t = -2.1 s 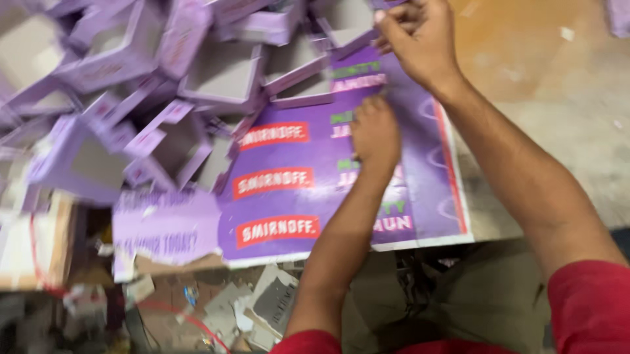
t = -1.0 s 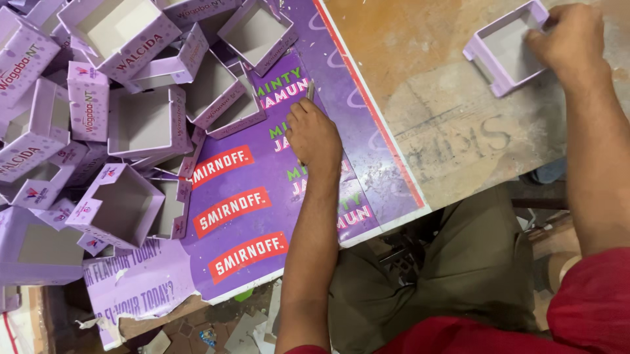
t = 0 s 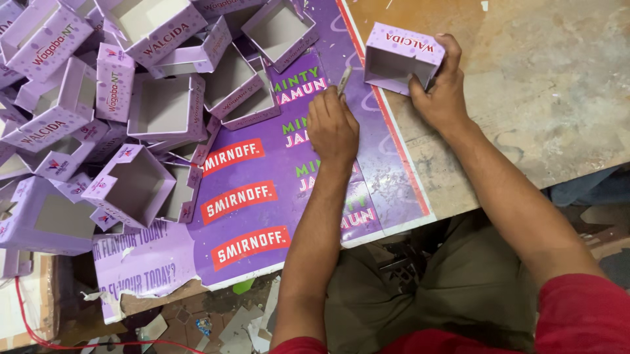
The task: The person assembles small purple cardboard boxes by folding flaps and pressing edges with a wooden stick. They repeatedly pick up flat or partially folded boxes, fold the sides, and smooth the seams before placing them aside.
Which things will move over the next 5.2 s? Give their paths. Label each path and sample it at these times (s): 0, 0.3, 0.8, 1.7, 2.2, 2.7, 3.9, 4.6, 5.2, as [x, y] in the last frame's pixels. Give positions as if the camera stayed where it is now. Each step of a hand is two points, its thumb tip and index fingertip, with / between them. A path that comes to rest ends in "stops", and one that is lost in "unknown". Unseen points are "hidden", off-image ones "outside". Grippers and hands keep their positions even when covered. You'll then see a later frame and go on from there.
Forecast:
flat wooden stick: [344, 83] [371, 91] [381, 100] [369, 105] [358, 114] [387, 124] [357, 120] [365, 163] [431, 160]
small purple cardboard box: [403, 60] [392, 68] [407, 86] [389, 93] [401, 93] [387, 96] [390, 113] [435, 135] [426, 178]
left hand: [340, 95]/[332, 86] [357, 112]/[357, 95] [377, 122]/[377, 115] [360, 130]/[358, 110] [356, 129]/[351, 114] [381, 146]/[380, 122] [367, 137]/[362, 132] [365, 173]/[361, 156] [419, 169]/[425, 141]
right hand: [414, 73]/[439, 36] [408, 80]/[424, 43] [407, 96]/[422, 64] [407, 92]/[413, 68] [416, 82]/[408, 58] [401, 90]/[400, 60] [400, 102]/[405, 76] [426, 151]/[424, 132] [437, 161]/[417, 167]

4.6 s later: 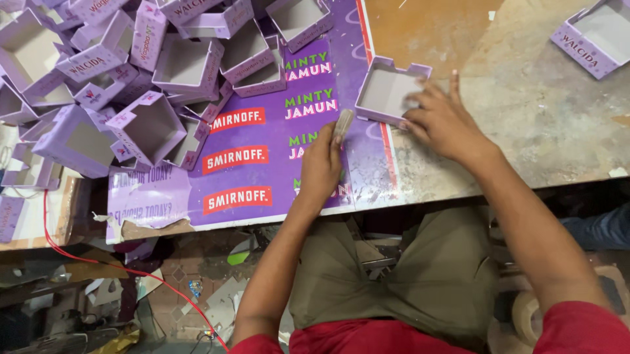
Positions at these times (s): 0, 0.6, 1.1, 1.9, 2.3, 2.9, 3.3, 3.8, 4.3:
flat wooden stick: [342, 126] [397, 128] [344, 85] [404, 162] [347, 113] [348, 118] [352, 122] [316, 131] [169, 259]
small purple cardboard box: [392, 91] [373, 121] [368, 129] [391, 121] [390, 121] [388, 122] [388, 120] [371, 59] hidden
left hand: [339, 135]/[339, 120] [384, 134]/[394, 110] [341, 102]/[350, 81] [380, 167]/[395, 148] [344, 129]/[345, 116] [337, 132]/[346, 107] [337, 135]/[348, 112] [310, 149]/[307, 125] [168, 234]/[171, 228]
right hand: [403, 128]/[404, 111] [406, 134]/[390, 141] [397, 136]/[385, 144] [384, 156]/[420, 119] [383, 160]/[422, 123] [381, 162]/[419, 121] [380, 160]/[418, 123] [380, 82]/[402, 77] [208, 120]/[209, 136]

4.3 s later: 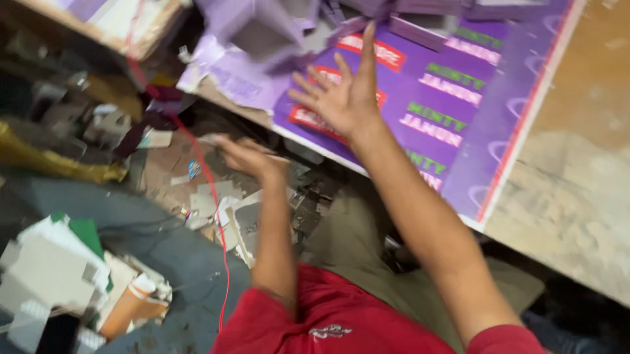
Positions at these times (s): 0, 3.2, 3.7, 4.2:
flat wooden stick: [224, 144] [512, 168] stops
left hand: [238, 121]/[240, 116] [497, 167]/[500, 155] [495, 171]/[501, 158] [499, 168]/[491, 159]

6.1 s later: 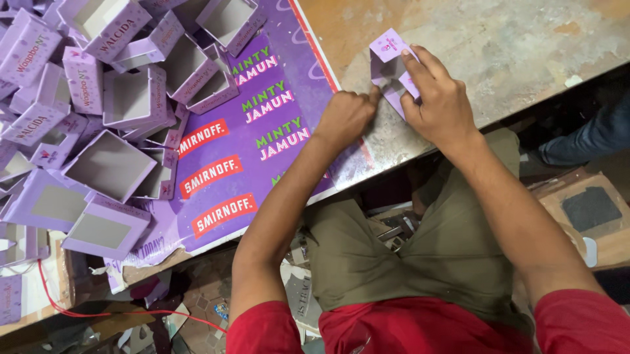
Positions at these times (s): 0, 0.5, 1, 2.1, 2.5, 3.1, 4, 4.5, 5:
flat wooden stick: [381, 88] [391, 99] [398, 104] [392, 119] [377, 103] [414, 117] [345, 138] [305, 127] [381, 132]
small purple cardboard box: [396, 73] [395, 71] [391, 74] [385, 80] [410, 85] [403, 87] [381, 98] [354, 96] [352, 113]
left hand: [364, 109]/[373, 88] [376, 116]/[382, 103] [377, 122]/[396, 96] [374, 141]/[391, 112] [360, 133]/[372, 98] [388, 136]/[405, 105] [352, 149]/[338, 127] [308, 142]/[306, 126] [368, 144]/[369, 119]
right hand: [410, 92]/[405, 53] [406, 90]/[406, 49] [407, 92]/[401, 51] [409, 75]/[379, 41] [438, 96]/[445, 74] [429, 98]/[435, 77] [393, 118]/[399, 91] [373, 128]/[370, 115] [380, 140]/[370, 138]

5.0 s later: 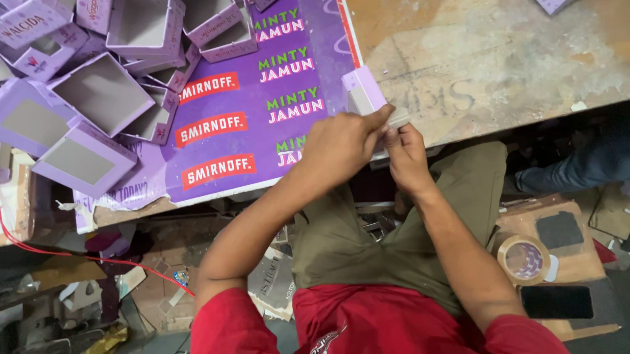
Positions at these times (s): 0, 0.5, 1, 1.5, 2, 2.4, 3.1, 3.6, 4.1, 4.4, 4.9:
flat wooden stick: [396, 119] [390, 108] [340, 103] [363, 95] [352, 135] [334, 121] [361, 141] [310, 90] [310, 107] [286, 99] [287, 83]
small purple cardboard box: [366, 98] [366, 102] [367, 100] [369, 104] [363, 97] [360, 103] [362, 103] [360, 100] [358, 106] [346, 111] hidden
left hand: [379, 128]/[386, 104] [373, 118]/[386, 91] [330, 110]/[334, 94] [353, 110]/[355, 80] [364, 138]/[344, 107] [337, 119]/[329, 115] [344, 147]/[349, 130] [299, 105]/[299, 90] [324, 118]/[302, 99] [303, 115]/[304, 111] [137, 44]/[146, 50]
right hand: [388, 131]/[378, 127] [390, 127]/[377, 127] [376, 141]/[370, 125] [379, 129]/[366, 122] [387, 103]/[367, 92] [344, 155]/[367, 125] [347, 141]/[383, 111] [347, 142]/[384, 109] [348, 147]/[383, 111] [348, 163]/[392, 103] [352, 156]/[391, 105]

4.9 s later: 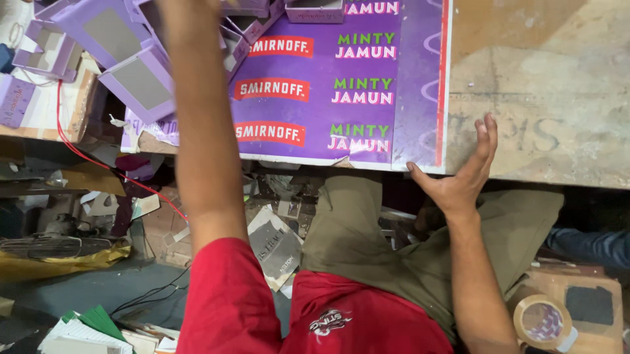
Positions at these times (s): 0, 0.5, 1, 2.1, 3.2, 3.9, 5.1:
flat wooden stick: [370, 63] [378, 45] [380, 37] [411, 44] [465, 79] [473, 125] [437, 114]
small purple cardboard box: outside outside outside [512, 29] [507, 74] [508, 74] [510, 87]
left hand: outside [387, 52]/[384, 38] [387, 40]/[388, 52] [412, 56]/[404, 47] [436, 95]/[458, 71] [449, 139]/[476, 113] [422, 123]/[437, 99]
right hand: [411, 162]/[481, 124] [413, 156]/[465, 122] [487, 123]/[510, 100] [554, 33]/[578, 2] [499, 112]/[528, 85] [500, 109]/[529, 80] [502, 118]/[556, 92]

